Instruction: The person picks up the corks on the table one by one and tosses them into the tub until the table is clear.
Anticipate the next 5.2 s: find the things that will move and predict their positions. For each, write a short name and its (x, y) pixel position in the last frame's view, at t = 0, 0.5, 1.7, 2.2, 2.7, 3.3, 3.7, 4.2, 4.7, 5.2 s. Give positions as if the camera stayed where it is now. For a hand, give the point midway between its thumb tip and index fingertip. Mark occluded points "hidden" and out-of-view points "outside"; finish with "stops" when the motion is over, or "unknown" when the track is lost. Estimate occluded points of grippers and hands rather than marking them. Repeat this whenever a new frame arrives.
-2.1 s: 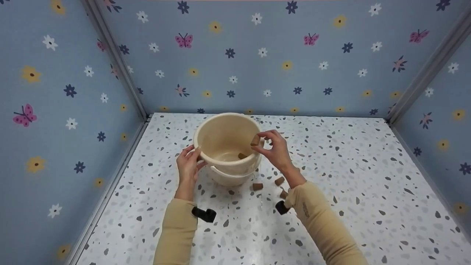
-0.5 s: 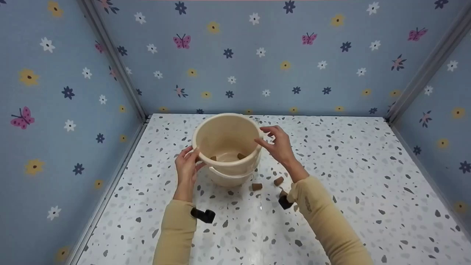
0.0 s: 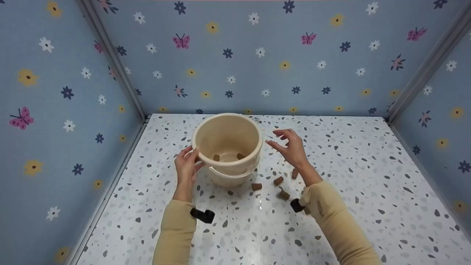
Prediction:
right hand: (265, 134) (277, 145) (297, 178) (302, 190) (302, 200) (301, 203) (300, 203) (300, 204) (300, 204) (297, 201)

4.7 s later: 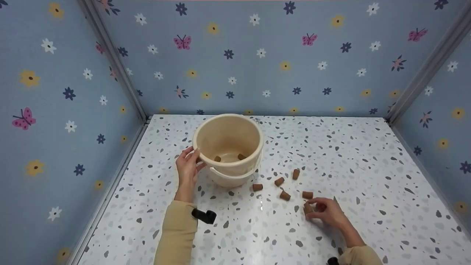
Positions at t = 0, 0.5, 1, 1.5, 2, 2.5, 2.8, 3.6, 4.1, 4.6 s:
brown cork: (308, 209) (306, 204) (302, 198) (295, 190) (284, 180) (270, 169) (262, 159) (249, 144) hidden hidden
right hand: (301, 205) (298, 201) (295, 195) (289, 187) (277, 177) (263, 165) (256, 157) (242, 141) (242, 137) (247, 141)

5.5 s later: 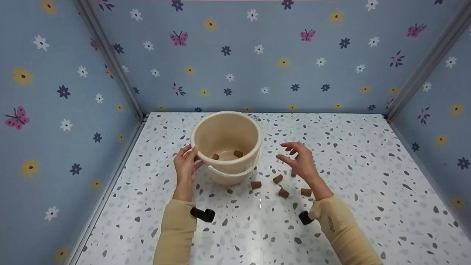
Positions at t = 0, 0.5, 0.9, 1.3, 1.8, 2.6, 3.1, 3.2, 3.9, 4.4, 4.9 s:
brown cork: (306, 192) (306, 192) (306, 192) (306, 192) (306, 192) (307, 193) (305, 192) (304, 192) (299, 182) (296, 170) (293, 160)
right hand: (273, 147) (285, 158) (292, 167) (298, 176) (299, 183) (301, 189) (300, 188) (300, 188) (294, 179) (291, 168) (288, 158)

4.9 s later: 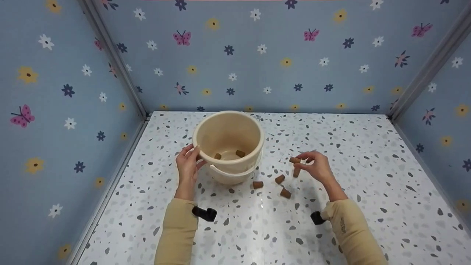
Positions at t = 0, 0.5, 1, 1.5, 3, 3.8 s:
brown cork: (295, 160) (289, 148) (280, 142) (266, 136) (223, 154) (223, 154)
right hand: (290, 158) (284, 146) (274, 140) (260, 135) (242, 132) (259, 138)

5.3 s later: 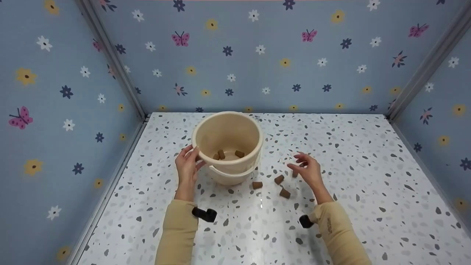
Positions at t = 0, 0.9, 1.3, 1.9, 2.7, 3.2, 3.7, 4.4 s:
brown cork: (295, 173) (295, 173) (295, 173) (296, 171) (297, 171) (296, 169) (293, 164) (283, 151)
right hand: (286, 157) (290, 164) (290, 167) (290, 168) (291, 168) (291, 166) (287, 161) (276, 148)

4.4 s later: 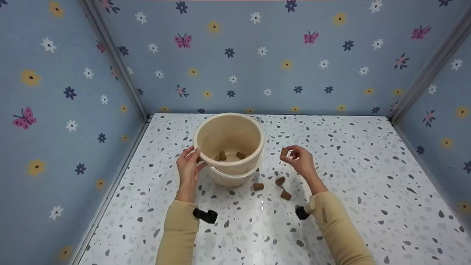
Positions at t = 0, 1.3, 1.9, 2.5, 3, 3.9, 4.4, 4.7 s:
brown cork: (284, 153) (253, 143) (244, 143) hidden hidden hidden hidden hidden
right hand: (277, 150) (247, 141) (238, 140) (244, 141) (255, 149) (269, 168) (275, 178) (276, 181)

